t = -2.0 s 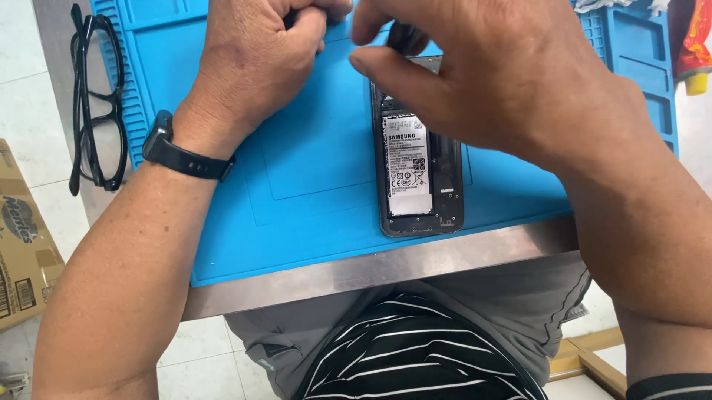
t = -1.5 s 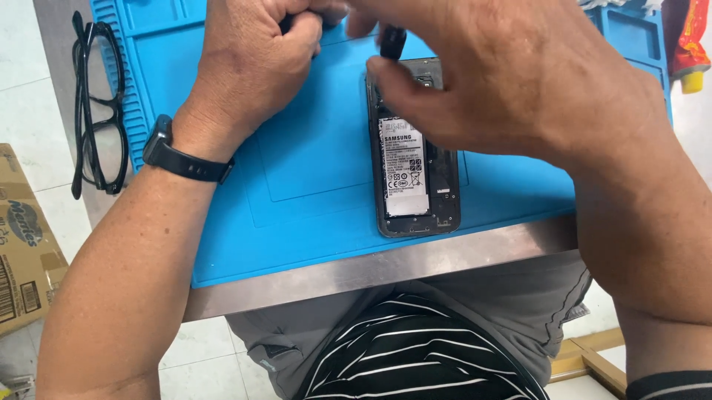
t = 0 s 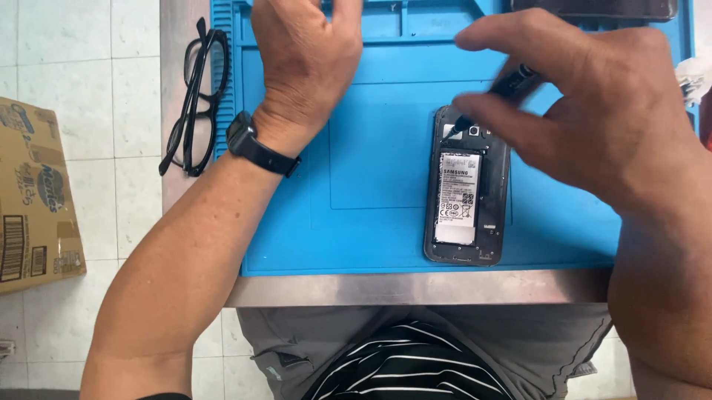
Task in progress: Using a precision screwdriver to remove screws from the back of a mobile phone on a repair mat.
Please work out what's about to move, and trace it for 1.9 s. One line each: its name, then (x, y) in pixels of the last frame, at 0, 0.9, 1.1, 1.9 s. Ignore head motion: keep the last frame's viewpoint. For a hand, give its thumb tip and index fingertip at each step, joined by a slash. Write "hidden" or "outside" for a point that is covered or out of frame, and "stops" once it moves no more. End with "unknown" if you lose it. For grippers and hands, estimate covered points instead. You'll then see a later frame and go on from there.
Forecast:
black precision screwdriver: (506, 87) (508, 96) (494, 22) (491, 12)
left hand: outside/(312, 23) (372, 8)/(392, 17) (370, 14)/(397, 13) (375, 13)/(398, 10)
right hand: (459, 94)/(473, 40) (447, 83)/(471, 60) outside/(534, 13) outside/(504, 11)

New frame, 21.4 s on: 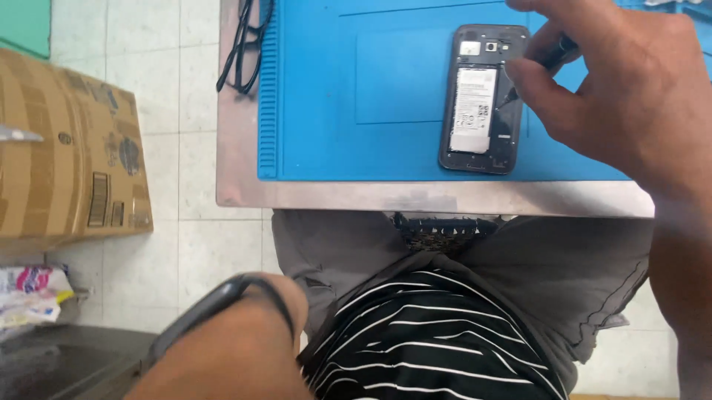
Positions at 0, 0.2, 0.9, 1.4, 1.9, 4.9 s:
black precision screwdriver: (547, 60) (537, 45) (538, 59) (564, 70) (555, 83) (547, 43)
thin purple-framed eyeglasses: hidden hidden (265, 113) (328, 73) (327, 71) outside
left hand: outside (227, 370)/outside (284, 25)/(296, 8) outside (310, 25)/(342, 6) outside
right hand: (526, 58)/(528, 19) (506, 59)/(497, 7) (532, 71)/(505, 26) (548, 76)/(536, 21) (542, 87)/(524, 32) (522, 66)/(512, 26)

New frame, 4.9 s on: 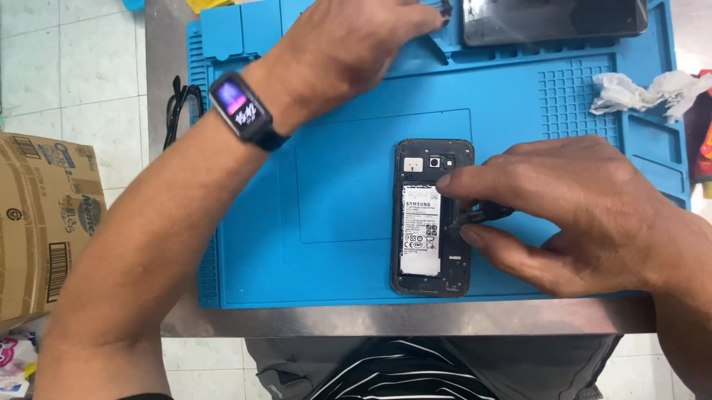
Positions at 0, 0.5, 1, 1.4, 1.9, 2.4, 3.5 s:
black precision screwdriver: (487, 212) (479, 219) (472, 226) (471, 224) (487, 199) (496, 207) (588, 66)
thin purple-framed eyeglasses: (441, 16) hidden hidden hidden hidden hidden (427, 32)
left hand: (397, 17)/(439, 9) (402, 88)/(406, 82) (420, 134)/(417, 140) (413, 127)/(416, 137) (416, 126)/(416, 140) (397, 268)/(417, 153) (468, 236)/(457, 143)
right hand: (465, 228)/(448, 193) (481, 231)/(451, 216) (459, 246)/(457, 197) (473, 253)/(452, 188) (457, 209)/(451, 177) (465, 209)/(447, 189) outside/(607, 26)

